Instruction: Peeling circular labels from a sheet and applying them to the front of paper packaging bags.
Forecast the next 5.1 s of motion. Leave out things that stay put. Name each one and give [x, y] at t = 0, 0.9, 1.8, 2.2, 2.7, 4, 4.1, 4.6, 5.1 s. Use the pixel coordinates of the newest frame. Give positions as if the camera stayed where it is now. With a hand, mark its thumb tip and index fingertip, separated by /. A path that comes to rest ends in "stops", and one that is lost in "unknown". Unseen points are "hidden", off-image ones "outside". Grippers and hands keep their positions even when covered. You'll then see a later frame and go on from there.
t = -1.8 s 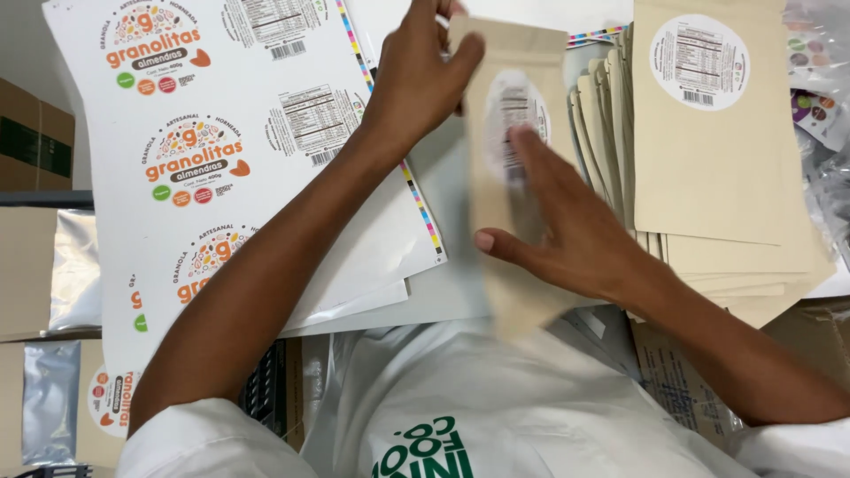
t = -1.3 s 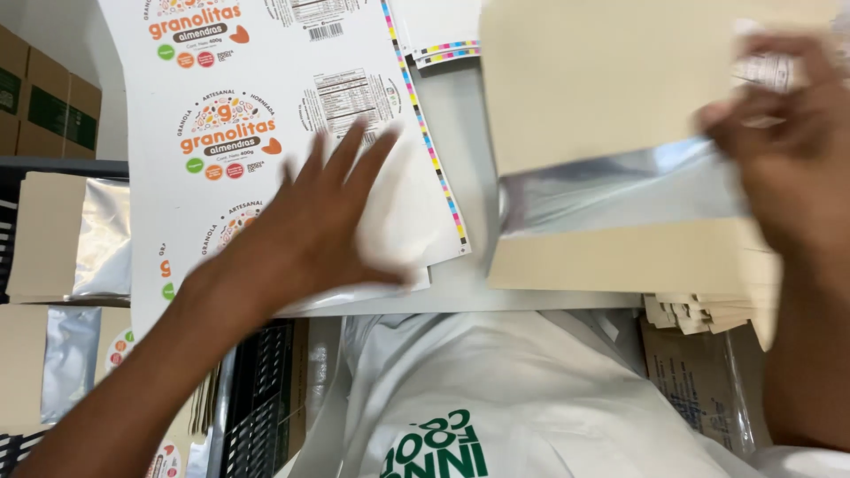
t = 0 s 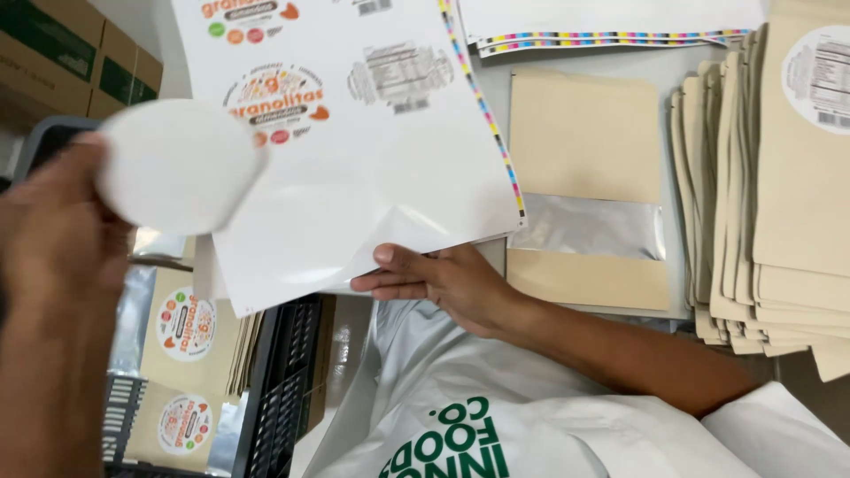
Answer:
kraft paper pouch with window: [587, 193] [587, 193] [626, 205] outside outside outside stops
round granolitas label: [179, 166] [594, 144] [617, 154] outside outside outside stops
stack of kraft pouches: [777, 193] [777, 193] [777, 193] [777, 193] [709, 228] [590, 216] [602, 207] [767, 70] [700, 156]
left hand: [112, 144]/[111, 147] [561, 116]/[543, 121] [553, 109]/[536, 82] [718, 76]/[684, 63] [826, 153]/[689, 146] [677, 146]/[609, 136] [692, 149]/[629, 129] [678, 105]/outside [639, 145]/outside
right hand: [380, 257]/[375, 271] [637, 129]/[653, 169] [588, 209]/[615, 144] outside outside [710, 219]/[732, 179] [724, 223]/[756, 179] outside [805, 176]/[795, 4]

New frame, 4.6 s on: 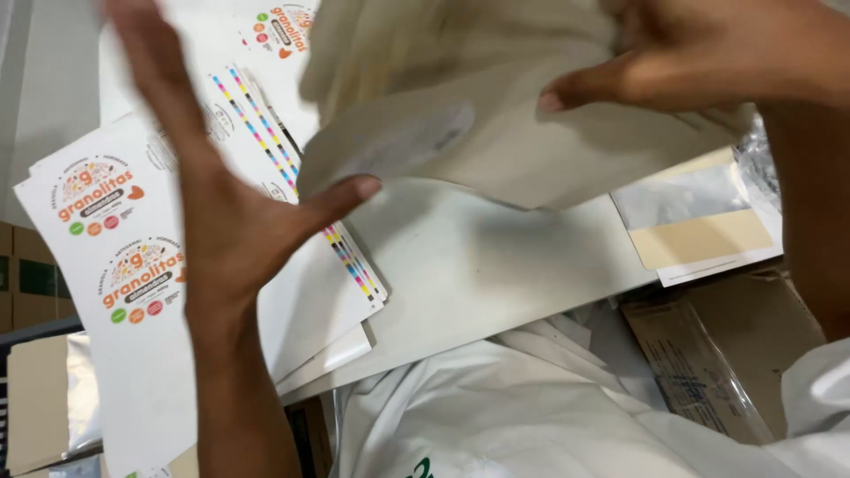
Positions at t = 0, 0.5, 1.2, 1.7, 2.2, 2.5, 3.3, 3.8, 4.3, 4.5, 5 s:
stack of kraft pouches: [511, 100] [491, 178] [517, 139] [506, 143] [536, 118] [515, 166] [469, 226] stops
stack of logo label sheets: [286, 66] [286, 66] [286, 66] [286, 66] [286, 66] [286, 66] [373, 41] [368, 17] [365, 24] [377, 16] outside
white logo label sheet: hidden hidden hidden hidden hidden hidden [378, 45] [373, 24] [369, 31] [381, 23] outside
round granolitas label: [286, 29] [286, 29] [286, 29] [286, 29] [286, 29] [286, 29] [286, 34] [285, 7] [293, 15] [294, 17] [297, 21]
round granolitas label: [367, 10] [367, 10] [367, 10] [367, 10] [367, 10] [367, 10] [360, 11] outside [369, 1] outside outside
kraft paper pouch with window: hidden hidden hidden hidden hidden [519, 151] [463, 216] stops
left hand: [382, 180]/[159, 20] [404, 203]/[319, 74] [502, 171]/[460, 18] [408, 159]/[340, 17] [403, 135]/[364, 53] [382, 86]/[427, 129] [392, 130]/[406, 82] [387, 81]/[396, 61] [400, 69]/[406, 58] [422, 62]/[395, 28] outside
right hand: [553, 106]/[559, 71] [514, 186]/[451, 77] [528, 152]/[518, 29] [626, 140]/[654, 36] [620, 152]/[661, 89] [544, 272]/[530, 211] [516, 66]/[505, 89] [505, 17]/[481, 81] [451, 15]/[442, 30] [443, 39]/[444, 28] outside

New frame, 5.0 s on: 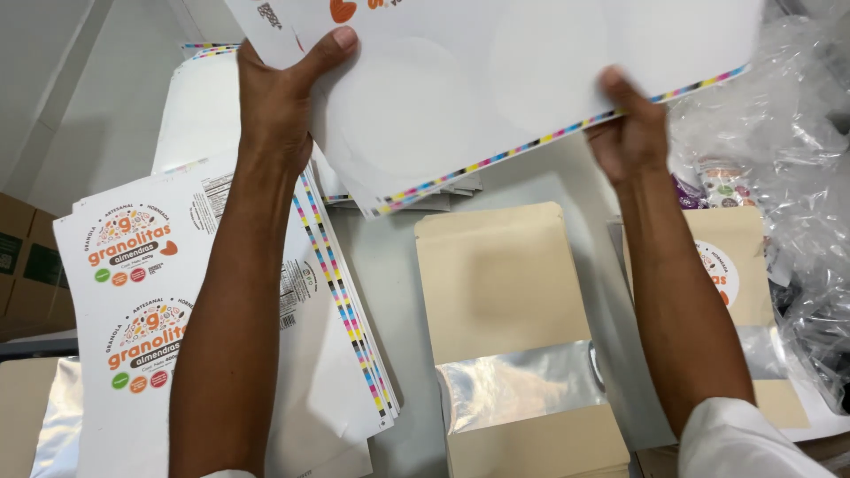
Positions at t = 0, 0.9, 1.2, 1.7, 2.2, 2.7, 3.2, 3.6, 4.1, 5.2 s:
stack of kraft pouches: [511, 343] [511, 343] [511, 343] [511, 343] [511, 343] [511, 343] [506, 305] [493, 333] [488, 353] [488, 353]
stack of logo label sheets: [505, 73] [493, 115] [505, 133] [493, 89] [335, 160] [189, 310] [205, 336] stops
white logo label sheet: [505, 73] [494, 122] [505, 133] [493, 90] [334, 162] [192, 302] [207, 319] [207, 319] [213, 323] [203, 340]
round granolitas label: [375, 98] [386, 123] [411, 149] [386, 164] [347, 186] [334, 327] [325, 349] [325, 349] [335, 330] [420, 315]
round granolitas label: [468, 91] [520, 110] [523, 124] [415, 208] [304, 294] [190, 382] [208, 378] stops
round granolitas label: [549, 69] [634, 89] [629, 94] [431, 211] [223, 335] [4, 465] [64, 442] stops
kraft paper pouch with window: [511, 343] [511, 343] [511, 343] [511, 343] [511, 343] [511, 343] [501, 297] [491, 329] [485, 344] [485, 344]
left hand: [346, 36]/[328, 10] [396, 128]/[362, 79] [439, 139]/outside unknown
right hand: [604, 76]/[613, 80] [613, 144]/[610, 94] [620, 125]/[623, 89] [728, 31]/[751, 19] [467, 136]/[451, 90] [332, 282]/[340, 238] [510, 212]/[517, 169] [503, 249]/[512, 217] [398, 320]/[388, 334] [496, 268]/[484, 314]

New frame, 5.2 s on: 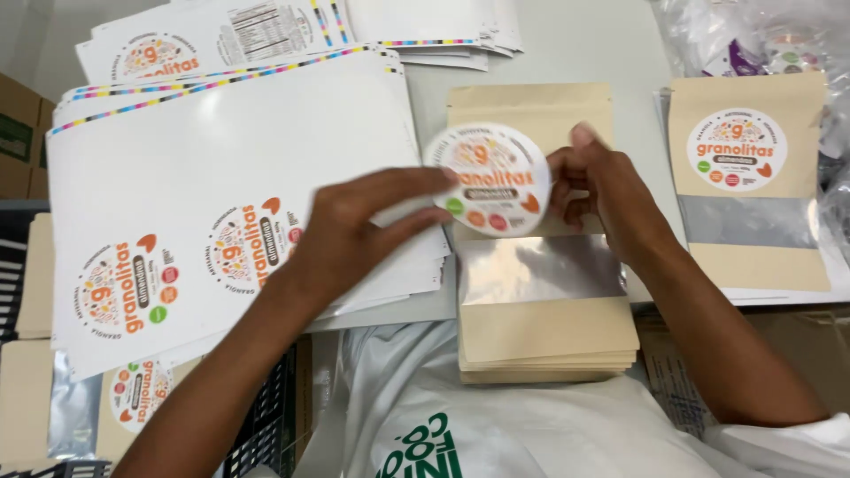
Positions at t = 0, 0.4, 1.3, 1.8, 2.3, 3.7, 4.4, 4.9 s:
white logo label sheet: [239, 210] [239, 210] [239, 210] [253, 222] [249, 232] [320, 142] [273, 141] [266, 141]
round granolitas label: [486, 179] [528, 174] [548, 168] [706, 154] stops
round granolitas label: [252, 246] [252, 246] [252, 246] [266, 265] [266, 277] [329, 166] [282, 56] [539, 176]
round granolitas label: [129, 287] [129, 287] [129, 287] [140, 293] [132, 305] [235, 233] [231, 225] [225, 225]
kraft paper pouch with window: [542, 226] [542, 226] [561, 215] [731, 188] stops
left hand: [439, 218]/[442, 178] [487, 205]/[498, 186] [487, 112]/[480, 102] [440, 275]/[428, 229] [443, 266]/[428, 236] [344, 179]/[351, 166] [226, 124]/[210, 111] [493, 212]/[500, 184]
right hand: [570, 133]/[545, 193] [581, 149]/[596, 178] [607, 206]/[642, 158] [769, 147]/[808, 120] [587, 159]/[587, 139] [378, 166]/[364, 154] [447, 94]/[440, 174] [572, 144]/[588, 168]

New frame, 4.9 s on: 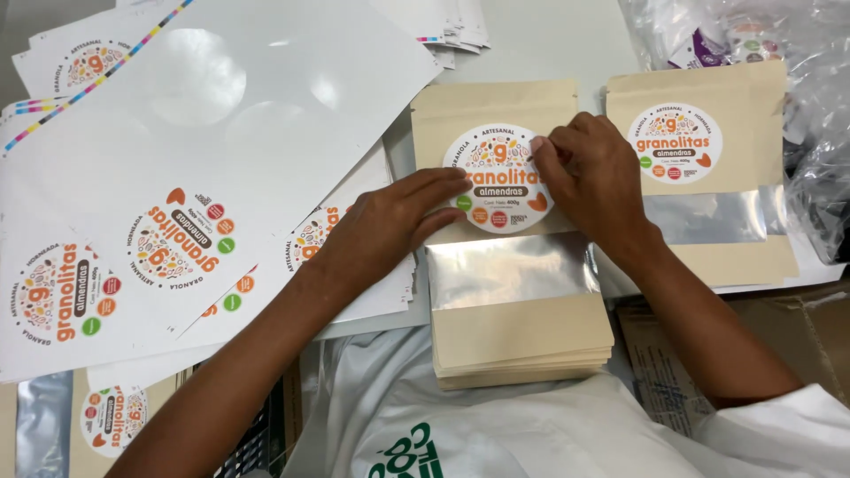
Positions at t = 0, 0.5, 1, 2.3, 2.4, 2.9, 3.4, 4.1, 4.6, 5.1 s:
white logo label sheet: [219, 153] [219, 153] [219, 153] [223, 139] [249, 116] [413, 70] [472, 14] [502, 29] stops
round granolitas label: [499, 178] [492, 175] [673, 135] stops
round granolitas label: [181, 242] [181, 242] [181, 242] [178, 242] [207, 222] [314, 130] [334, 44] [504, 177] [492, 174] [493, 174]
kraft paper pouch with window: [509, 222] [509, 222] [509, 222] [698, 173] stops
left hand: [458, 216]/[464, 186] [444, 151]/[438, 115] [436, 135]/[426, 93] [365, 108]/[359, 106] [381, 70]/[376, 74] [397, 134]/[364, 136] [298, 26]/[313, 49] [462, 212]/[467, 181] [467, 219]/[468, 197] [432, 132]/[422, 101]
right hand: [537, 142]/[555, 166] [509, 151]/[526, 133] [533, 268]/[512, 212] [706, 132]/[734, 106] [598, 148]/[594, 129] [414, 127]/[404, 146] [450, 58]/[452, 67] [552, 137]/[558, 161] [523, 141]/[549, 154] [501, 260]/[478, 211]

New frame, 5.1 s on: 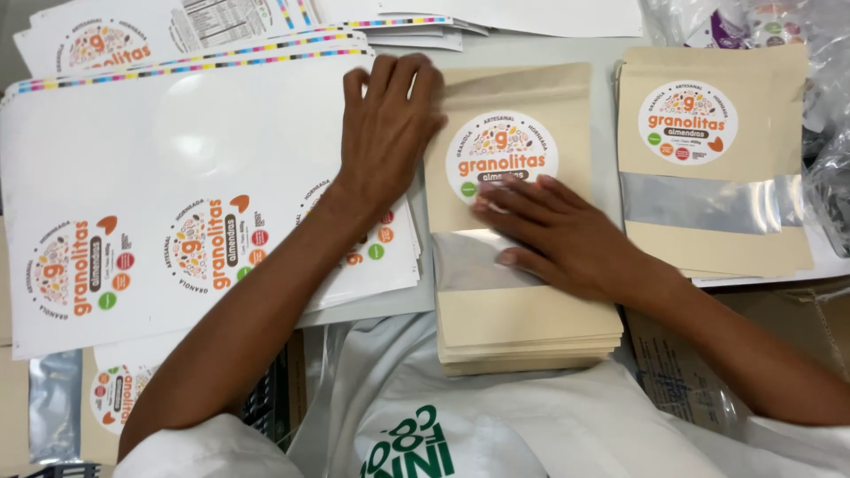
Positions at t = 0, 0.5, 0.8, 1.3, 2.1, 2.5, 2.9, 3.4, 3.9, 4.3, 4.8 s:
round granolitas label: [502, 161] [680, 103] [672, 136] [672, 136] [672, 136] [672, 136] [672, 136] hidden hidden hidden hidden
kraft paper pouch with window: [518, 206] [694, 147] [708, 172] [708, 172] [708, 172] [708, 172] [708, 172] hidden hidden hidden hidden
kraft paper pouch with window: hidden [519, 210] [519, 210] [519, 210] [519, 210] [519, 210] [525, 208] [674, 151] [706, 174] stops
white logo label sheet: [206, 199] [206, 199] [212, 195] [204, 195] [239, 210] [239, 210] [239, 210] [239, 210] [241, 204] [379, 159] [365, 125]
round granolitas label: [348, 228] [348, 228] [336, 203] [335, 203] [516, 159] [511, 162] [515, 160] [667, 106] [693, 140] stops
round granolitas label: [216, 244] [216, 244] [221, 238] [230, 238] [258, 243] [258, 243] [258, 243] [258, 243] [266, 243] [399, 170] [338, 146]
left hand: [441, 118]/[431, 85] [406, 298]/[409, 219] [395, 247]/[393, 237] [359, 218]/[365, 215] [466, 200]/[475, 156] [474, 211]/[467, 175] [448, 120]/[440, 81] [453, 214]/[442, 129] [424, 173]/[415, 180] [471, 182]/[452, 157] [312, 136]/[321, 138]
right hand: [508, 249]/[486, 199] [749, 129]/[775, 110] [623, 138]/[608, 150] [399, 227]/[385, 226] [572, 132]/[599, 172] [554, 144]/[578, 173] [493, 236]/[468, 189] [741, 133]/[765, 125] [585, 173]/[574, 159] [473, 173]/[459, 204] [453, 161]/[455, 175]

